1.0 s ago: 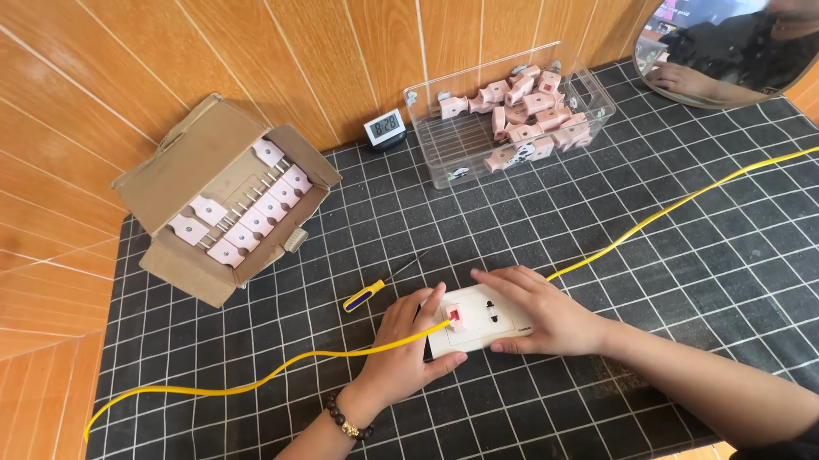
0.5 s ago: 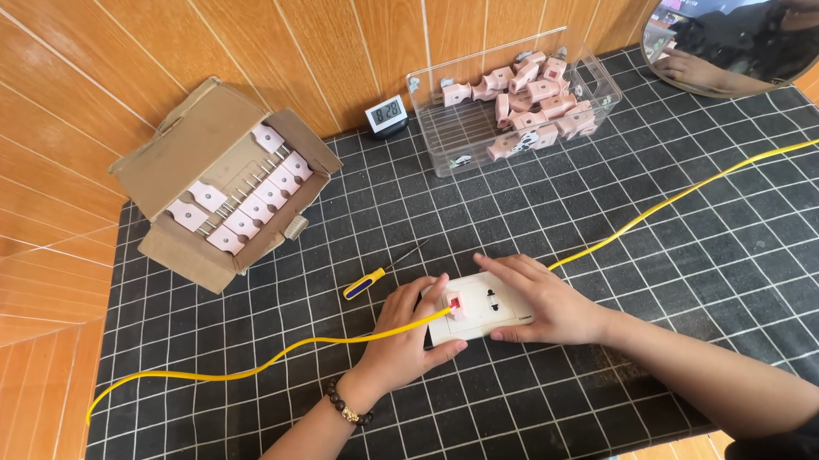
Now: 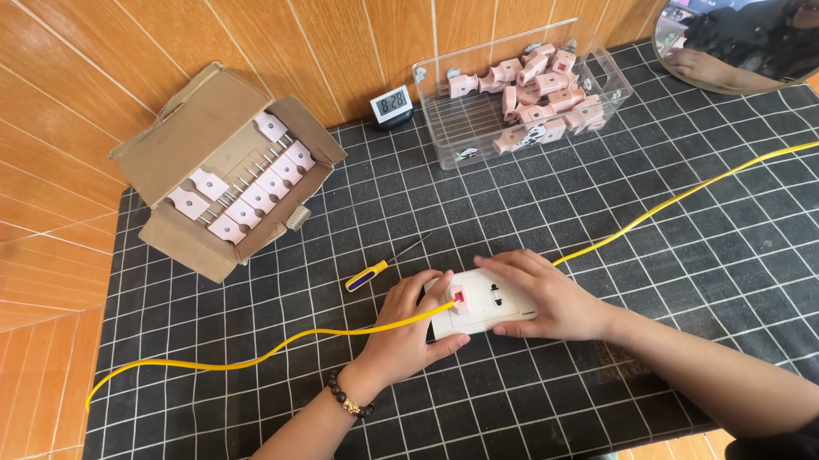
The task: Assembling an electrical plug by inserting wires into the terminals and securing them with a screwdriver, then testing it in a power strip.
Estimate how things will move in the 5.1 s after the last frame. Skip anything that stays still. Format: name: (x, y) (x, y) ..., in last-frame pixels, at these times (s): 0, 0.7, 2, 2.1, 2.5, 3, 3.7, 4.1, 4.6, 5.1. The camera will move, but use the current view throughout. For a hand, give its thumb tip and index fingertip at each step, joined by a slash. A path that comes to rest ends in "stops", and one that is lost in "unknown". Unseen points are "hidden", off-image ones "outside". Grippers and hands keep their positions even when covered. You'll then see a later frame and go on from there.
left hand: (464, 338)/(450, 275) (464, 339)/(443, 269) (275, 324)/(276, 307) (242, 271)/(247, 260) (243, 204)/(233, 174) (234, 204)/(221, 170) outside/(412, 430) (460, 365)/(424, 304) (465, 339)/(445, 272) (462, 337)/(446, 270)

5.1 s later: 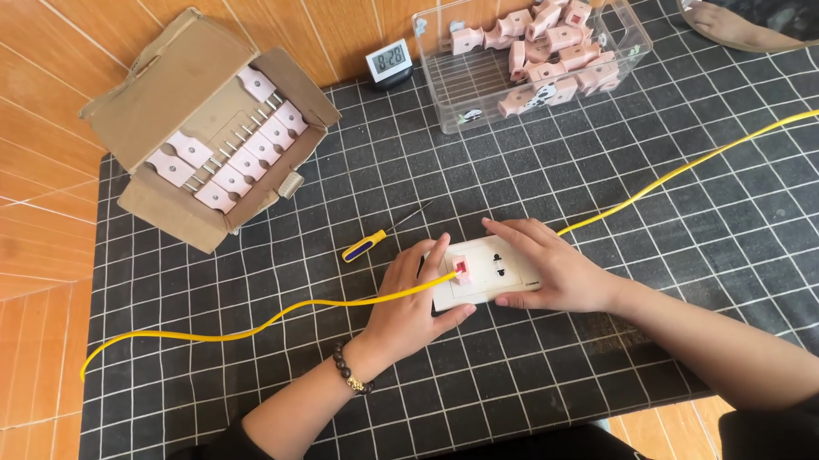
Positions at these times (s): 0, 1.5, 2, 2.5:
pink plug with yellow cable: (461, 268) (511, 247) (506, 256) (504, 258)
right hand: (497, 305)/(486, 226) (503, 265)/(495, 237) (495, 281)/(488, 244) (501, 305)/(489, 225)

